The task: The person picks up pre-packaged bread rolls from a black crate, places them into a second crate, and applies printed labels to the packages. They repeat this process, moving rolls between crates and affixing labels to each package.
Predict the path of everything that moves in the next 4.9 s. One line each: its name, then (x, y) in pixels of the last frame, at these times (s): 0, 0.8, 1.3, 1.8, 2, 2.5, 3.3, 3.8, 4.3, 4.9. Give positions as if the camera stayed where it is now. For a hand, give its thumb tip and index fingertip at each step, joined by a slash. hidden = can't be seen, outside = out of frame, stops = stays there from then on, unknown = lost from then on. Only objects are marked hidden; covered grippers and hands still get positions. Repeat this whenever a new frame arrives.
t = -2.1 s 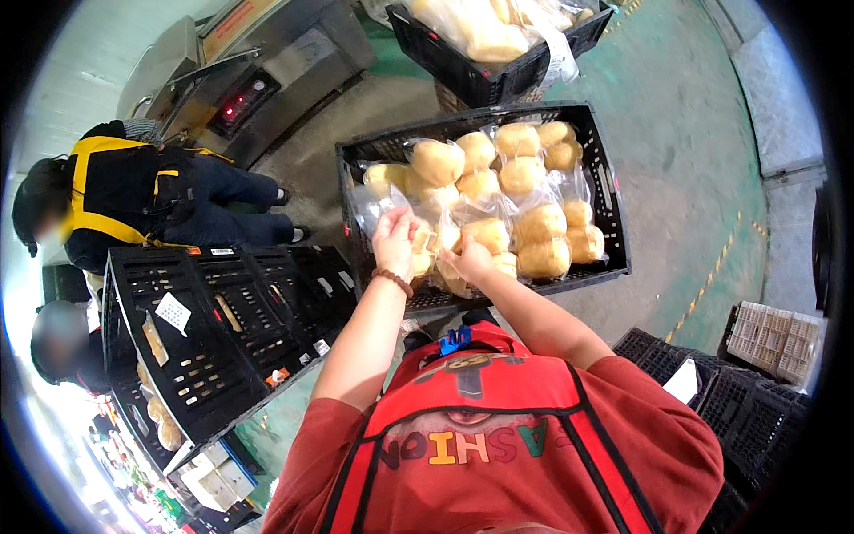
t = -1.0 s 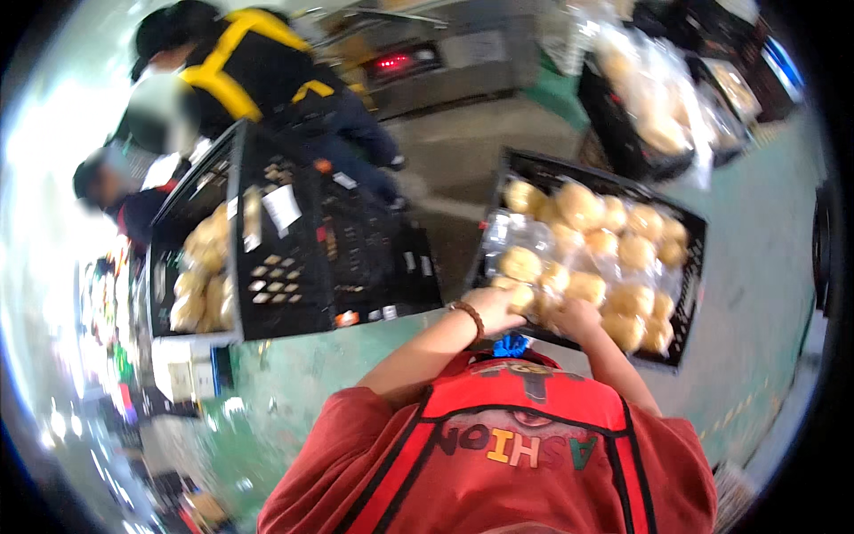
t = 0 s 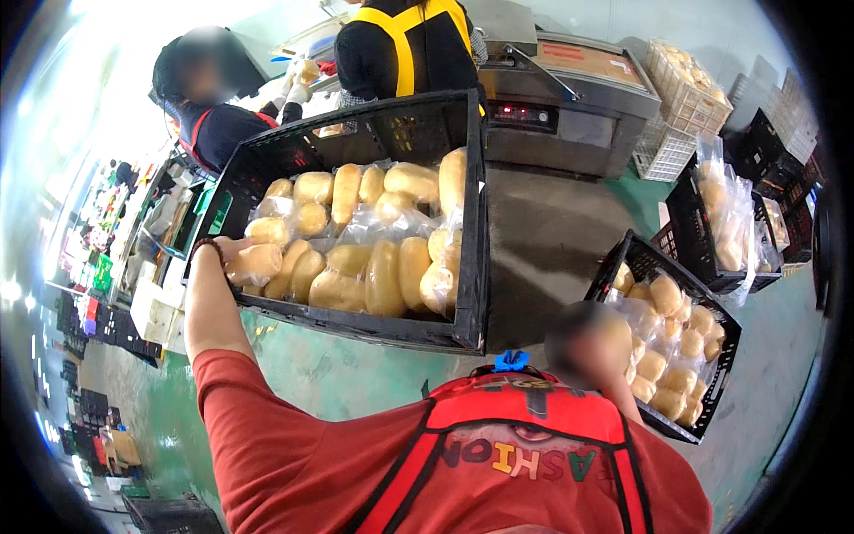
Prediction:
sealed pack of two oval rolls: (260, 252) (272, 239) (286, 204) (457, 187) (537, 197) (628, 258) (629, 281) (629, 280) stops
left hand: (255, 241)/(236, 259) (268, 239)/(257, 227) (270, 234)/(266, 186) (387, 225)/(447, 179) (481, 243)/(555, 220) (600, 259)/(651, 202) (541, 257)/(556, 238) (538, 256)/(544, 239) (537, 251)/(540, 246) (542, 255)/(547, 241)
right hand: (568, 347)/(576, 335) (543, 345)/(553, 336) (553, 312)/(559, 296) (538, 298)/(569, 215) (545, 310)/(594, 215) (634, 289)/(638, 266) (626, 296)/(635, 299) (633, 290)/(653, 283) (621, 355)/(621, 358) (606, 381)/(608, 389)

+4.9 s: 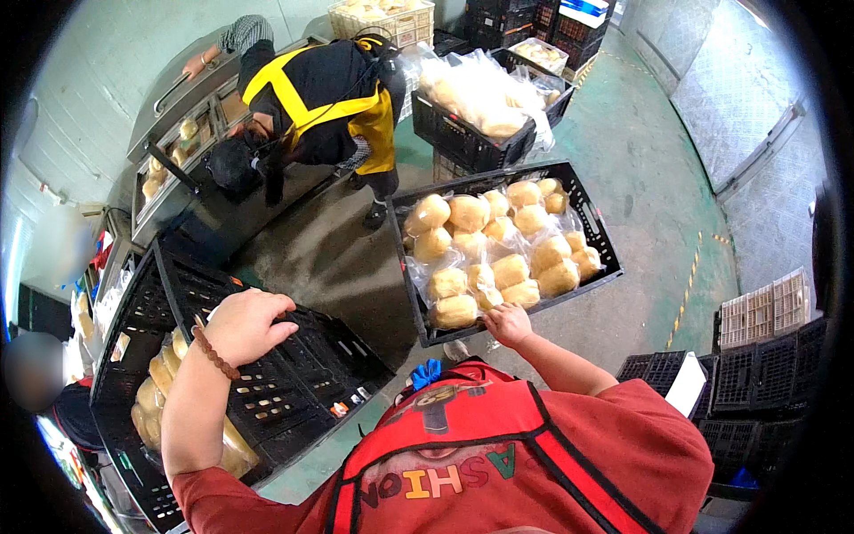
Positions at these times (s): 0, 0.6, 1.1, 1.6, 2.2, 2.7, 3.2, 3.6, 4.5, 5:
white strip of printed labels: (535, 112) (535, 112) (535, 112) (524, 101) (521, 98) (517, 97) (516, 98) (518, 98) (517, 100) (547, 106)
left hand: (292, 330)/(288, 313) (193, 338)/(156, 296) (200, 369)/(153, 334) (200, 370)/(151, 330) (202, 370)/(152, 334) (211, 365)/(156, 335) (211, 368)/(157, 337) (212, 360)/(155, 328) (211, 365)/(156, 332) (205, 356)/(154, 331)
right hand: (484, 321)/(493, 323) (535, 186)/(535, 180) (546, 134)/(555, 133) (531, 124)/(544, 124) (524, 127)/(538, 128) (525, 128)/(539, 127) (525, 128)/(538, 126) (526, 128)/(539, 127) (526, 130)/(539, 127) (552, 113)/(553, 115)

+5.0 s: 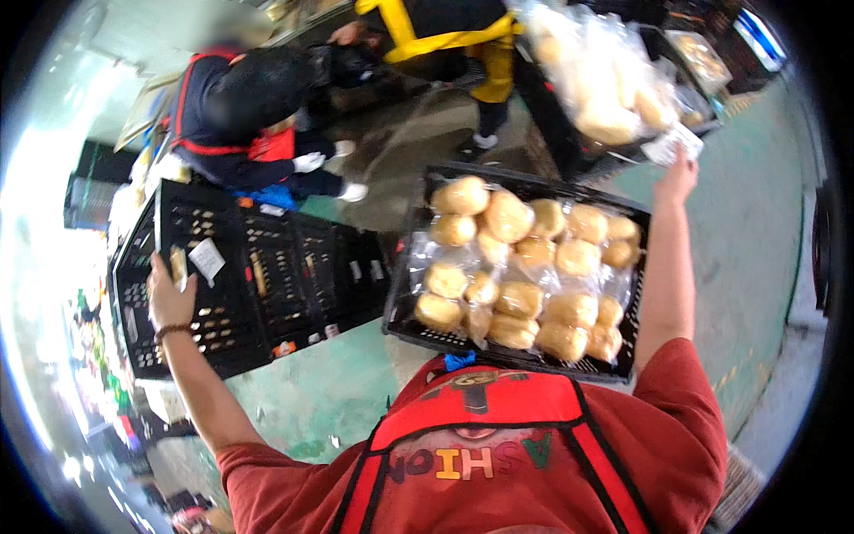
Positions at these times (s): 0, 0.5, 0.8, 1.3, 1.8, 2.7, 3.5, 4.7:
white strip of printed labels: (671, 144) (480, 259) (442, 295) (464, 364) (495, 367) (470, 366) (427, 359) (329, 388)
small printed label: hidden hidden hidden hidden (537, 348) (568, 315) stops
small printed label: hidden hidden hidden hidden hidden hidden (450, 340) (512, 304)
left hand: (188, 277)/(153, 251) (427, 245)/(454, 237) (438, 246)/(443, 236) (484, 339)/(485, 333) (500, 370)/(506, 350) (484, 347)/(489, 337) (431, 351)/(441, 311) (256, 401)/(261, 395)
right hand: (679, 147)/(680, 148) (493, 324)/(492, 315) (461, 363)/(462, 348) (498, 332)/(498, 324) (543, 347)/(541, 346) (492, 351)/(498, 345) (449, 337)/(456, 333) (523, 300)/(531, 298)

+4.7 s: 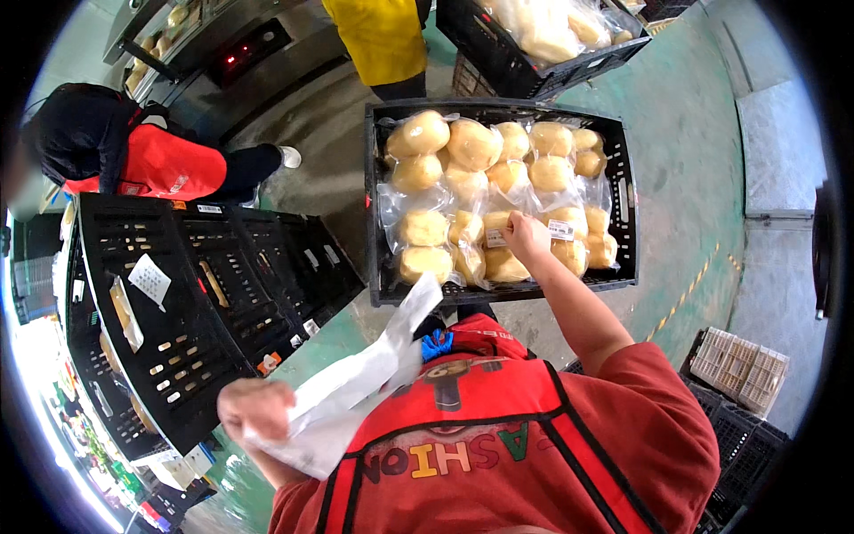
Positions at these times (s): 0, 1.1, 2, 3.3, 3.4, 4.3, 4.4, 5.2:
white strip of printed labels: (350, 387) (391, 303) (392, 329) (435, 299) (446, 295) (406, 291) (402, 289) (387, 299)
small printed label: hidden (395, 288) (419, 241) (418, 233) stops
small printed label: hidden hidden hidden (447, 270) (468, 263) (527, 232) (519, 228) hidden
left hand: (268, 440)/(270, 430) (390, 297)/(388, 294) (399, 321)/(394, 321) (441, 279)/(434, 278) (454, 283)/(445, 284) (426, 250)/(425, 247) (421, 252)/(420, 249) (409, 252)/(407, 248)
right hand: (505, 232)/(512, 228) (410, 290)/(408, 281) (434, 237)/(436, 233) (458, 278)/(454, 276) (479, 266)/(474, 264) (536, 239)/(535, 235) (526, 236)/(526, 230) (446, 233)/(444, 225)

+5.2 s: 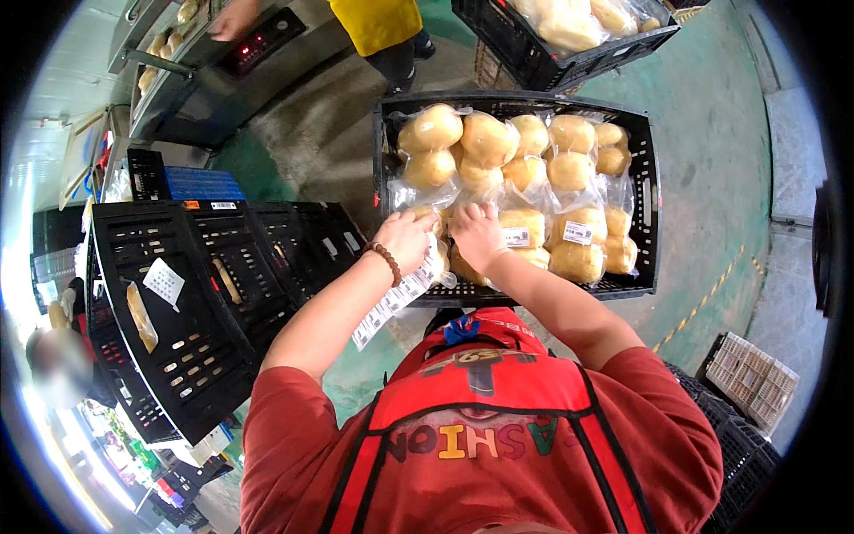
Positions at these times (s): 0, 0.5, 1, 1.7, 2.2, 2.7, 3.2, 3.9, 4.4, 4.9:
sealed pack with one long and one short roll: hidden (152, 388) (152, 388) (152, 388) (152, 388) (152, 388) (152, 383) (71, 426) (46, 358) (108, 265)
white strip of printed labels: (396, 296) (429, 287) (382, 305) (386, 332) (326, 339) (347, 337) (363, 329) (483, 199) (456, 165) (475, 246)
left hand: (420, 249)/(419, 245) (443, 245)/(442, 231) (364, 312)/(358, 309) (347, 334)/(345, 334) (205, 451)/(192, 446) (139, 338)/(147, 339) (160, 347)/(148, 314) (67, 375)/(63, 347) (98, 225)/(106, 192) (159, 196)/(170, 184)
right hand: (459, 231)/(458, 222) (469, 236)/(463, 222) (479, 242)/(482, 223) (387, 307)/(362, 284) (319, 333)/(310, 325) (344, 335)/(338, 324) (364, 323)/(358, 316) (618, 178)/(619, 158) (497, 223)/(500, 222) (495, 250)/(494, 209)

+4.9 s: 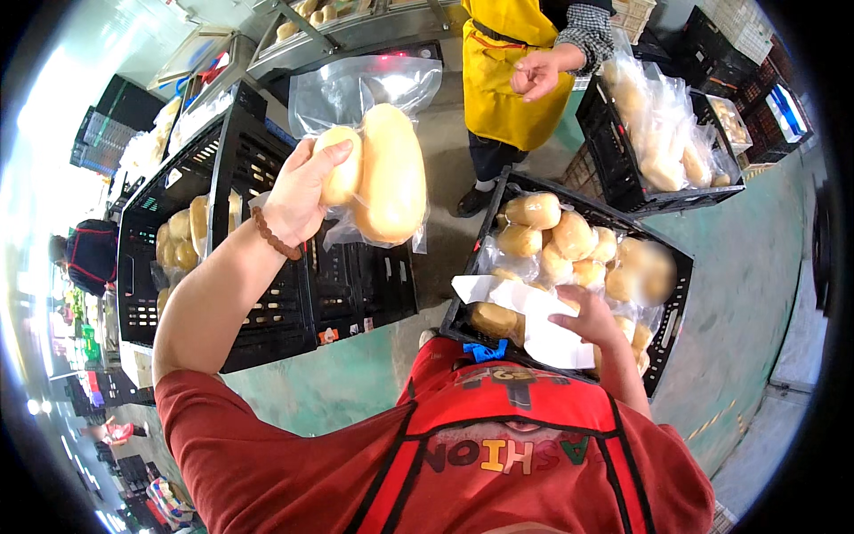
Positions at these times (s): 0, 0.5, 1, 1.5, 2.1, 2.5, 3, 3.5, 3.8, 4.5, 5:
sealed pack with one long and one short roll: (372, 168) (357, 168) (382, 190) (380, 196) (389, 198) (398, 199) (396, 201) (405, 200) (411, 201) (478, 165) (413, 209)
white strip of printed labels: (534, 314) (507, 307) (453, 294) stops
left hand: (345, 143)/(346, 139) (349, 146)/(350, 131) (370, 193)/(372, 147) (371, 185)/(373, 155) (375, 200)/(377, 169) (374, 216)/(378, 173) (373, 217)/(382, 171) (377, 226)/(386, 166) (377, 216)/(384, 167) (367, 269)/(385, 217) (318, 134)/(324, 98)
right hand: (553, 320)/(561, 290) (400, 217)/(405, 166) (423, 255)/(433, 184) (426, 256)/(430, 190) (438, 238)/(431, 205) (451, 236)/(438, 205) (449, 247)/(434, 204) (446, 253)/(446, 199) (473, 226)/(444, 213) (491, 213)/(502, 183) (461, 273)/(467, 187)

